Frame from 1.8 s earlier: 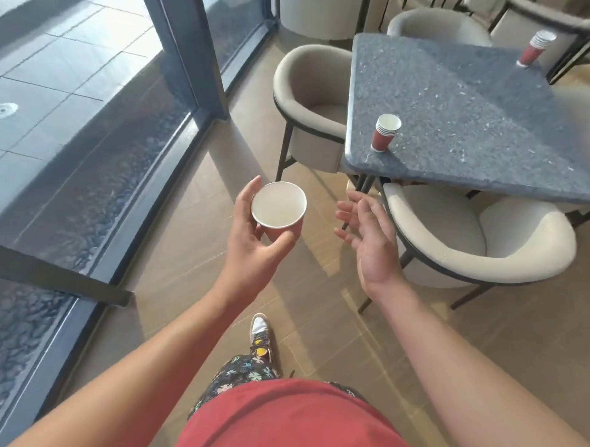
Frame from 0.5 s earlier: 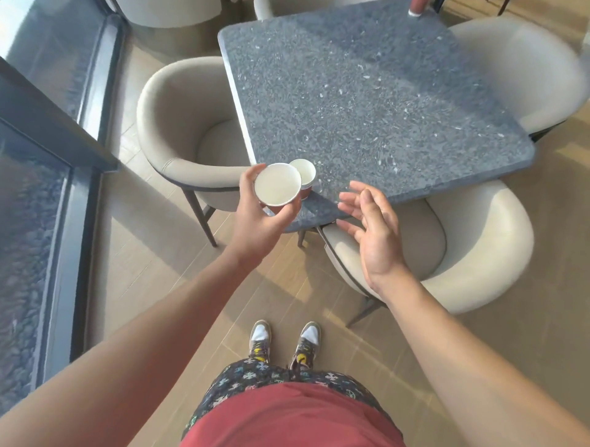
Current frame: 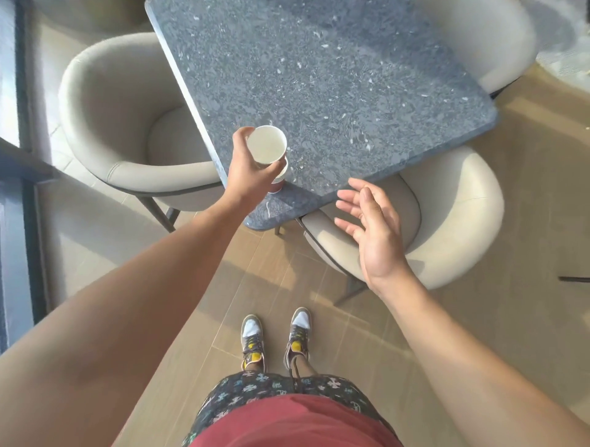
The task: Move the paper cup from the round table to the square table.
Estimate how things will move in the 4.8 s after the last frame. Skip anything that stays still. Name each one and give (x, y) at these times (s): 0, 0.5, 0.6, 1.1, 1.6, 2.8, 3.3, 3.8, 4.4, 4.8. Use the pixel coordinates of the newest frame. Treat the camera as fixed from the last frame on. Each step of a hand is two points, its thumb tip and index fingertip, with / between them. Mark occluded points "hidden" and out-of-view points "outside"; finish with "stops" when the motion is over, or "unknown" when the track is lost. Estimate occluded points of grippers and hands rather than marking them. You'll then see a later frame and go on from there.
red paper cup with white inside: (266, 148) (270, 156) (271, 162) (270, 168) (268, 167) hidden hidden hidden hidden hidden
left hand: (281, 165)/(256, 139) (284, 170)/(259, 142) (287, 178)/(261, 146) (282, 176)/(258, 152) (238, 149)/(236, 134) outside unknown
right hand: (362, 190)/(348, 181) (353, 179)/(341, 172) (355, 178)/(343, 170) (358, 175)/(346, 171) (358, 158)/(345, 155) outside unknown

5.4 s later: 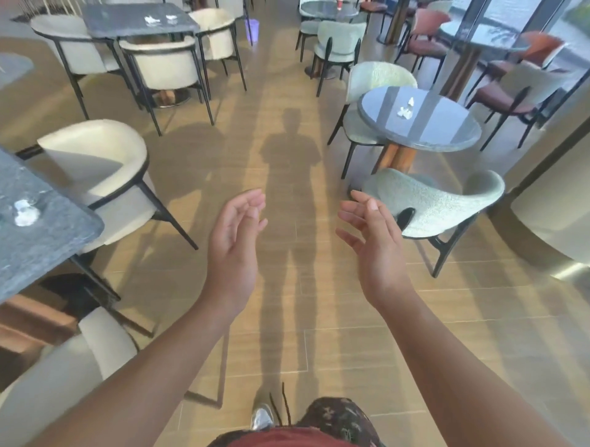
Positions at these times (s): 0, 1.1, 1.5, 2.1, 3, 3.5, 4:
left hand: (250, 208)/(262, 194) (296, 36)/(299, 33) (283, 3)/(286, 0) outside outside outside outside
right hand: (369, 203)/(348, 196) (342, 38)/(335, 41) (324, 8)/(319, 11) outside outside outside outside

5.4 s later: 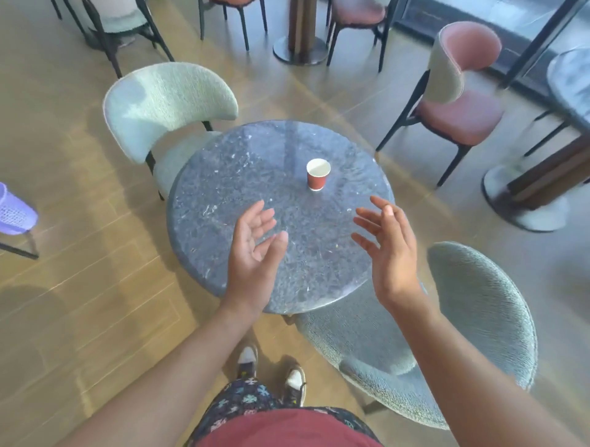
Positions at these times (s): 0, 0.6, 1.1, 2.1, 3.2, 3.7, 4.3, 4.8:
red paper cup with white inside: (317, 174) (317, 174) (318, 171) (352, 189) hidden hidden hidden hidden
left hand: (284, 232)/(267, 202) (305, 182)/(286, 161) (332, 182)/(308, 156) (362, 209)/(355, 166) unknown
right hand: (383, 209)/(368, 201) (373, 167)/(365, 163) (392, 200)/(388, 195) (467, 243)/(459, 229) unknown

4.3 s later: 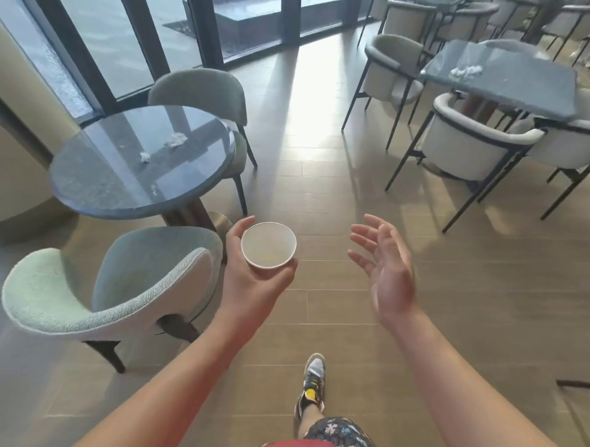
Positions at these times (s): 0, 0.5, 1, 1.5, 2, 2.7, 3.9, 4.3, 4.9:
red paper cup with white inside: (268, 249) (298, 103) (296, 36) (315, 6) outside outside outside outside outside
left hand: (292, 266)/(258, 224) (313, 117)/(292, 91) (305, 48)/(294, 28) (323, 13)/outside outside outside outside outside outside
right hand: (380, 226)/(362, 219) (368, 86)/(357, 90) (344, 26)/(339, 32) (349, 5)/(345, 10) outside outside outside outside outside

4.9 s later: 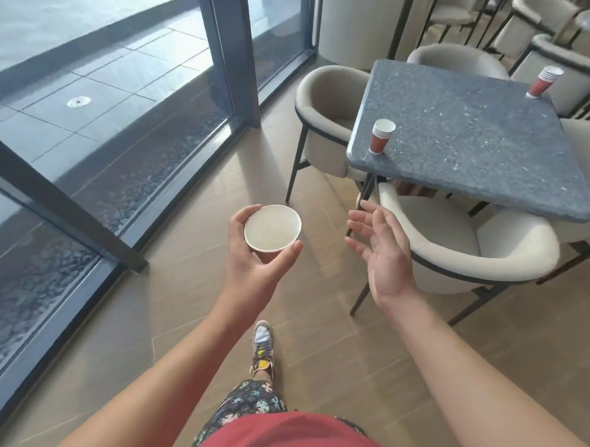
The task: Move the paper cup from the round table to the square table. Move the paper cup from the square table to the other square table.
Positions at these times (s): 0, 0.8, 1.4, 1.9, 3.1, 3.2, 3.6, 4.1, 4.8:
red paper cup with white inside: (272, 233) (354, 92) (382, 82) (392, 103) (384, 117) (384, 117) (384, 117) hidden hidden
left hand: (299, 247)/(264, 213) (365, 100)/(349, 85) (389, 92)/(378, 77) (394, 112)/(390, 99) (372, 66)/(376, 68) (371, 65)/(377, 67) (420, 85)/(430, 90) (540, 215)/(560, 237) unknown
right hand: (375, 211)/(359, 205) (418, 101)/(410, 102) (432, 88)/(425, 91) (431, 97)/(428, 100) (430, 78)/(427, 84) (430, 77)/(427, 84) (473, 115)/(472, 118) (542, 366)/(560, 375) unknown

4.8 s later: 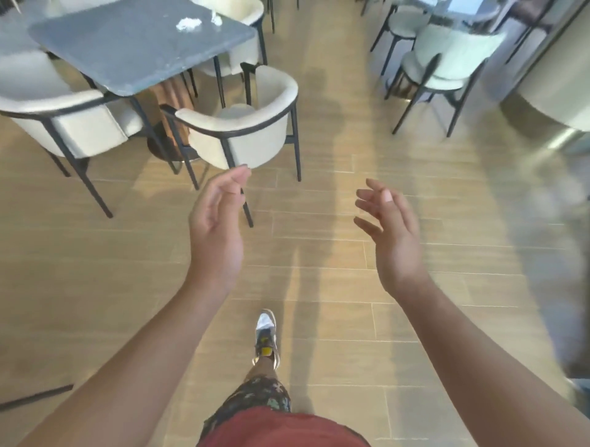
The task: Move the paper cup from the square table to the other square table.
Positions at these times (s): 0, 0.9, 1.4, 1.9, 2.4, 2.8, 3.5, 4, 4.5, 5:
left hand: (235, 183)/(247, 174) outside outside outside outside outside outside outside outside outside
right hand: (382, 193)/(364, 184) (426, 15)/(415, 20) outside outside outside outside outside outside outside outside

